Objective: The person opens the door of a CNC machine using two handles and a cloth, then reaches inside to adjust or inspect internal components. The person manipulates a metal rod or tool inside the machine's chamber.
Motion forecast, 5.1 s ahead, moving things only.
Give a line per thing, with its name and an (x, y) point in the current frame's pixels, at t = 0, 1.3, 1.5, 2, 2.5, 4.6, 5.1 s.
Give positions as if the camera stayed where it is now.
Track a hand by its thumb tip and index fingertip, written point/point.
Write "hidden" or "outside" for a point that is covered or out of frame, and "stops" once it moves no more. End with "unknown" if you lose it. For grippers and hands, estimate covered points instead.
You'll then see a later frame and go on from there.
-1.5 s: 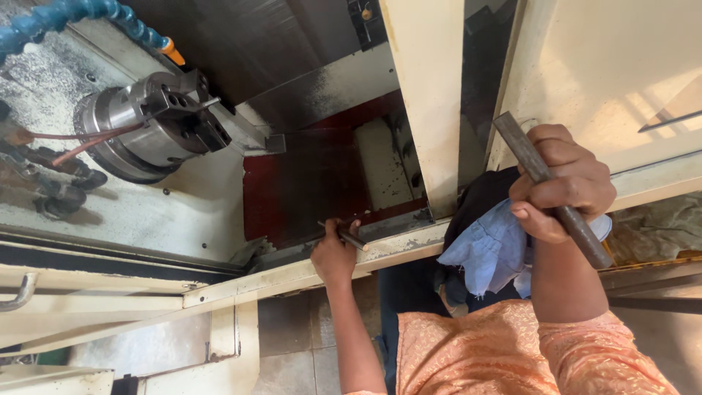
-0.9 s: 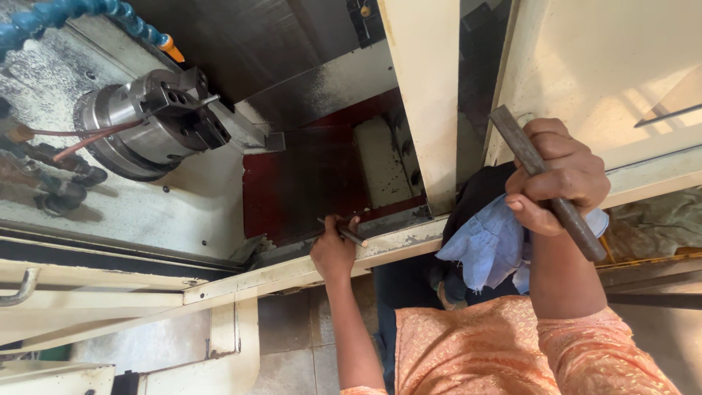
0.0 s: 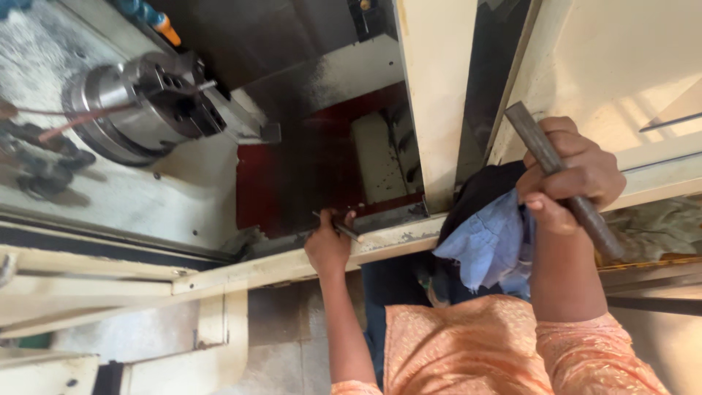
dark steel rod: (564, 181) (603, 181) (615, 174) (626, 155) (616, 171) hidden hidden
cream sliding machine door with handle: (609, 88) (606, 81) (606, 83) (582, 87) (617, 75) hidden hidden
right hand: (528, 199)/(543, 192) (569, 204)/(585, 195) (587, 194)/(599, 189) (606, 174)/(601, 166) (575, 190)/(588, 190) unknown

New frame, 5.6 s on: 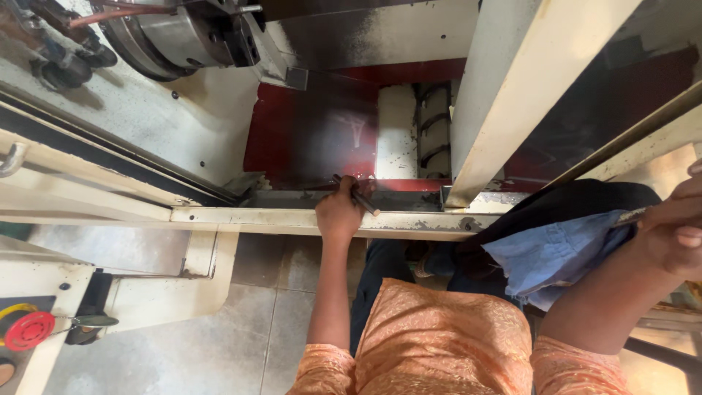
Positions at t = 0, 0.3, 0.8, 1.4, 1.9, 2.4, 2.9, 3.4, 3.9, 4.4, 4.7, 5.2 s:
dark steel rod: hidden hidden hidden hidden hidden hidden hidden hidden (607, 233) (310, 36) outside outside
dark steel rod: (355, 195) (354, 196) (354, 195) (357, 194) (359, 195) (360, 195) (360, 195) (358, 193) (318, 181) (329, 187) stops
machined steel rod with shiny end: (249, 9) (249, 9) (249, 9) (249, 9) (249, 9) (249, 9) (249, 9) (249, 9) (249, 9) (249, 9) (262, 11) (289, 24)
cream sliding machine door with handle: hidden (662, 162) (665, 159) (660, 157) (657, 156) (660, 153) (656, 155) (663, 154) (650, 154) hidden hidden hidden
left hand: (370, 188)/(355, 186) (368, 188)/(351, 186) (368, 187)/(352, 185) (372, 186)/(354, 185) (374, 186)/(356, 186) (375, 187)/(358, 185) (374, 187)/(356, 186) (373, 185)/(355, 185) (332, 181)/(318, 177) (327, 188)/(320, 188) (324, 192)/(320, 191) (331, 191)/(322, 189)

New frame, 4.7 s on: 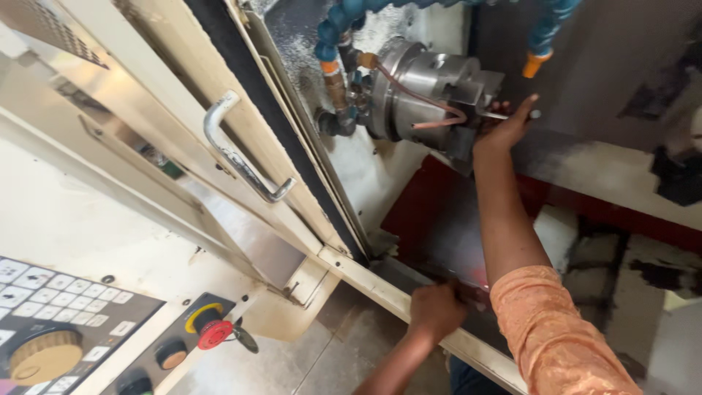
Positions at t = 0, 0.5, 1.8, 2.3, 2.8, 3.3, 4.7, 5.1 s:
dark steel rod: (526, 113) (608, 131) (495, 118) stops
dark steel rod: (466, 292) (470, 294) (471, 295) (445, 273) (474, 315) (487, 293) (492, 322) outside
machined steel rod with shiny end: (496, 115) (519, 137) (456, 173) (518, 282) (578, 355) (491, 276) (500, 296) outside
left hand: (462, 297)/(456, 291) (472, 301)/(460, 291) (473, 299)/(457, 290) (467, 264)/(451, 261) (509, 309)/(514, 293) (501, 297)/(504, 287) (514, 306)/(520, 319) outside
right hand: (546, 85)/(536, 92) (657, 131)/(595, 122) (530, 94)/(495, 99) (558, 191)/(538, 205) (566, 302)/(552, 304) (498, 169)/(502, 154) outside outside

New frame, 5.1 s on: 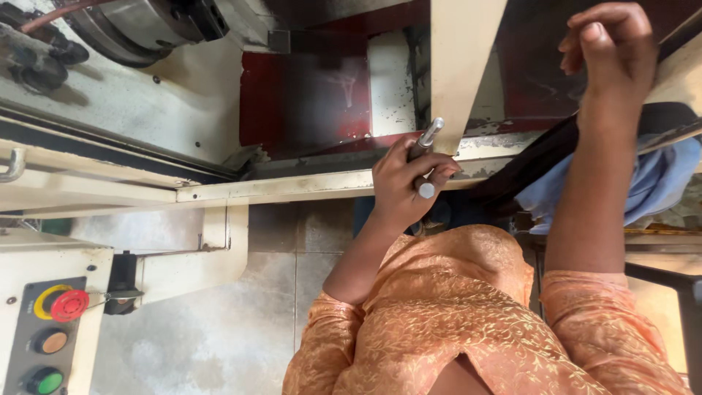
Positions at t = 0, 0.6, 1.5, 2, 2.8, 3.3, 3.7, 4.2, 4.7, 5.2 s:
dark steel rod: (434, 181) (563, 172) (667, 122) (644, 136) (649, 126) (655, 124) stops
machined steel rod with shiny end: (424, 140) (553, 126) (584, 17) outside outside (580, 133) (569, 159) (574, 158) stops
machined steel rod with shiny end: hidden hidden hidden outside outside (569, 157) (567, 170) (572, 171) stops
left hand: (456, 167)/(451, 157) (559, 194)/(560, 144) outside outside outside (580, 161)/(578, 148) (569, 168)/(566, 165) (569, 168)/(563, 166) stops
right hand: (594, 27)/(587, 35) (583, 176)/(597, 158) (654, 116)/(701, 80) (644, 134)/(662, 108) (644, 124)/(660, 95) (649, 120)/(673, 79) (657, 110)/(685, 68) (656, 114)/(691, 69) stops

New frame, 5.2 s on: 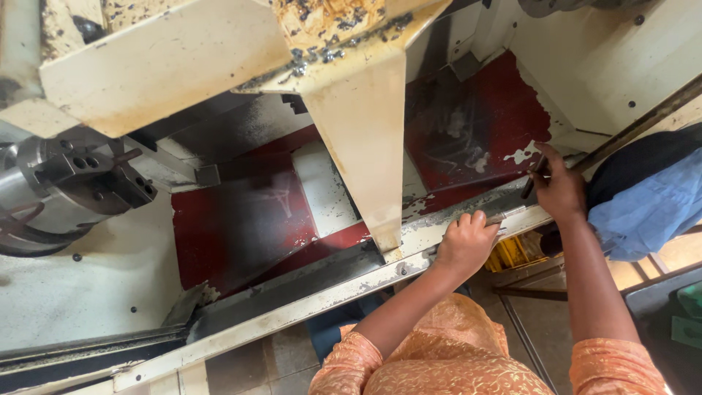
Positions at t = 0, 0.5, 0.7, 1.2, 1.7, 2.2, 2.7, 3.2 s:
dark steel rod: (534, 177) (535, 174) (535, 177) (534, 176) (471, 57) hidden hidden hidden
left hand: (489, 230)/(483, 233) (494, 230)/(484, 232) (495, 232)/(485, 232) (495, 232)/(485, 233) (490, 233)/(482, 234) (498, 234)/(487, 228) (498, 231)/(487, 226) (500, 231)/(492, 222)
right hand: (533, 175)/(539, 141) (533, 174)/(540, 141) (533, 174)/(540, 141) (529, 171)/(534, 139) (477, 50)/(444, 52) (455, 23)/outside outside unknown

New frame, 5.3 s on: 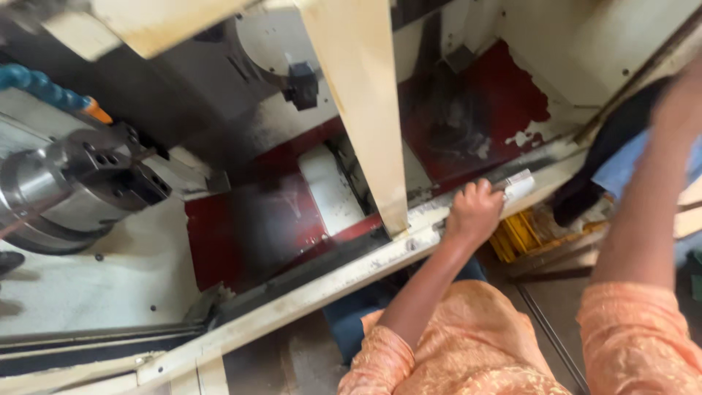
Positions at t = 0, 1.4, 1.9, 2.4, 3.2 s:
machined steel rod with shiny end: (507, 182) outside outside outside (345, 181)
machined steel rod with shiny end: (508, 194) outside outside (38, 385) (354, 202)
cream sliding machine door with handle: hidden hidden (392, 168) (429, 148) (466, 130)
cream sliding machine door with window grid: hidden hidden (80, 390) outside (216, 257)
left hand: (499, 199)/(492, 203) outside unknown

